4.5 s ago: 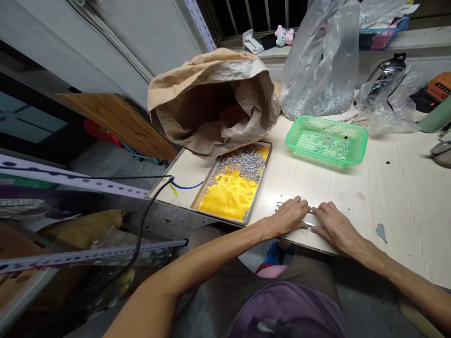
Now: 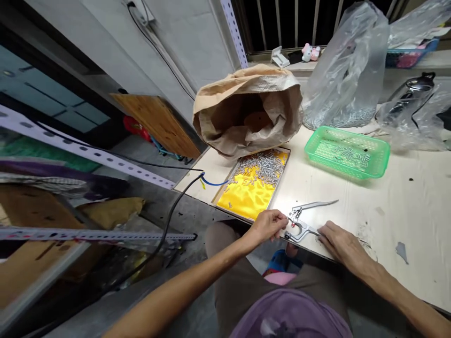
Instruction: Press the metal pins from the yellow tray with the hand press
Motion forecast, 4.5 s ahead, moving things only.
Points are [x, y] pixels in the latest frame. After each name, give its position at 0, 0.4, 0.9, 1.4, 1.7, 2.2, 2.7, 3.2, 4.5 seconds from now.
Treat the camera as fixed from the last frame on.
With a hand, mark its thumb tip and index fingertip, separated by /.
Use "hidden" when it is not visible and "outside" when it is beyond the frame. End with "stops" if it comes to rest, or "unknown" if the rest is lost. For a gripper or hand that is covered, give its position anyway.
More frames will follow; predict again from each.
silver hand press pliers: [304, 222] [306, 220] [304, 220] [303, 221] [304, 222] [319, 228] [318, 219] [299, 217] [302, 219]
left hand: [288, 223]/[285, 226] [291, 228]/[287, 231] [295, 233]/[287, 233] [292, 233]/[288, 234] [292, 229]/[288, 233] [319, 238]/[322, 217] [323, 224]/[319, 217] [323, 242]/[328, 234] [255, 192]/[257, 193]
right hand: [321, 233]/[321, 239] [322, 232]/[322, 241] [321, 233]/[321, 241] [317, 235]/[316, 204] [319, 234]/[318, 217] [326, 238]/[324, 219] [324, 221]/[324, 220] [322, 198]/[321, 200] [315, 228]/[312, 229]

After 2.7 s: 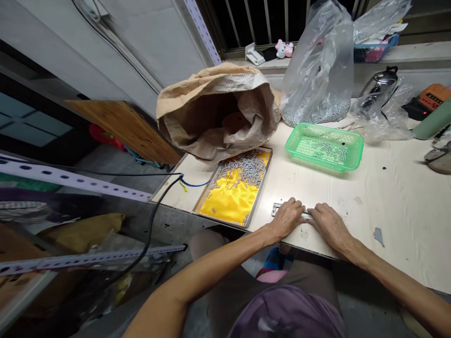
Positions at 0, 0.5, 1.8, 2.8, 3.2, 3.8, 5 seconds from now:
silver hand press pliers: [303, 214] [284, 214] [287, 216] [287, 216] [287, 216] [299, 219] [284, 218]
small metal pin: hidden hidden [238, 193] [274, 226] [273, 226] hidden hidden
left hand: [308, 218]/[303, 212] [308, 236]/[312, 228] [238, 195]/[240, 196] [276, 229]/[270, 231] [276, 228]/[270, 231] [301, 229]/[304, 210] [307, 238]/[311, 232]
right hand: [308, 216]/[309, 214] [304, 194]/[304, 196] [299, 224]/[297, 225] [300, 227]/[300, 223] [300, 229]/[297, 199] [305, 232]/[303, 211] [282, 209]/[278, 213]

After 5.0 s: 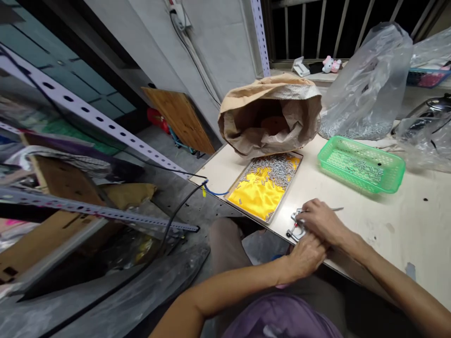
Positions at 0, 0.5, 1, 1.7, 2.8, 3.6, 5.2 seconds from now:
silver hand press pliers: [304, 226] [311, 221] [307, 225] [306, 223] [305, 225] [319, 235] hidden
left hand: [326, 253]/[330, 248] [291, 207]/[294, 215] [262, 183]/[264, 186] [293, 225]/[290, 230] [295, 231]/[287, 236] [323, 243]/[316, 235] unknown
right hand: [305, 217]/[301, 220] [313, 186]/[308, 184] [338, 204]/[334, 198] [322, 240]/[323, 246] [322, 237]/[321, 221] [326, 239]/[327, 245] [288, 207]/[283, 213]

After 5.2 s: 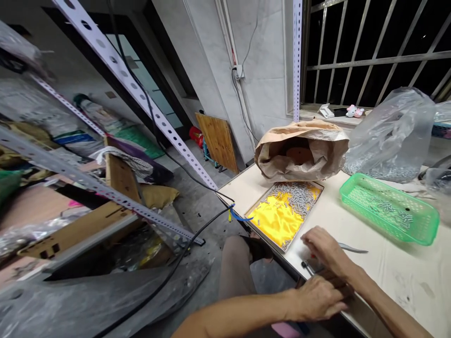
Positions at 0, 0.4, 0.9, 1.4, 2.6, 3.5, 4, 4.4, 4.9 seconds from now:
silver hand press pliers: hidden [327, 259] [325, 259] [328, 260] [323, 262] [341, 274] [325, 266] [322, 271] [327, 268]
small metal pin: hidden hidden [303, 240] [317, 265] [313, 271] hidden hidden hidden hidden
right hand: [310, 239]/[303, 244] [400, 207]/[394, 202] [342, 279]/[337, 281] [347, 277]/[347, 285] [342, 285]/[342, 254] [352, 284]/[353, 285] [361, 269]/[357, 264] [324, 264]/[318, 266] [311, 243]/[299, 244]

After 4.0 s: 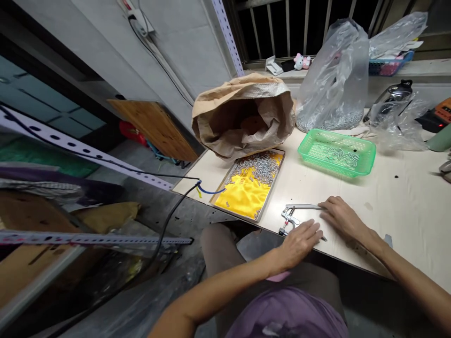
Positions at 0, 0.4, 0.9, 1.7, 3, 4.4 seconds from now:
left hand: [313, 238]/[321, 231] [315, 244]/[319, 240] [311, 237]/[315, 235] [253, 184]/[256, 186] [287, 226]/[279, 229] [300, 230]/[303, 214]
right hand: [322, 209]/[319, 207] [291, 217]/[287, 220] [272, 205]/[262, 209] [307, 227]/[305, 228] [309, 228]/[309, 233] [310, 227]/[307, 213]

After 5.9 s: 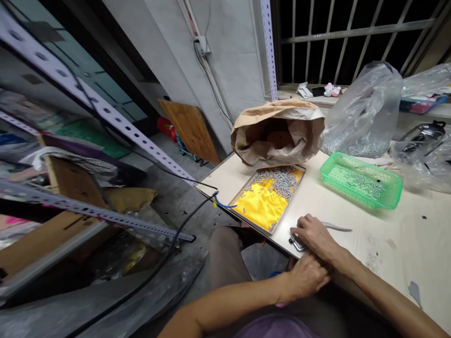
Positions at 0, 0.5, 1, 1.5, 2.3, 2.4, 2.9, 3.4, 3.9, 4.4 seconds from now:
small metal pin: hidden hidden hidden [276, 201] [292, 226] [297, 233] [295, 236] [295, 242] stops
left hand: [323, 259]/[328, 254] [281, 208]/[284, 206] [276, 191]/[274, 195] [279, 201]/[276, 203] [292, 226]/[292, 230] [295, 232]/[296, 237] [298, 235]/[293, 238] [299, 247]/[292, 247] [300, 248]/[292, 247] [294, 236]/[290, 243]
right hand: [299, 231]/[295, 236] [328, 188]/[323, 186] [333, 220]/[330, 219] [273, 196]/[274, 199] [310, 237]/[308, 238] [318, 250]/[315, 250] [321, 247]/[319, 253] [320, 249]/[319, 252] [318, 252]/[318, 219] [320, 250]/[321, 233]

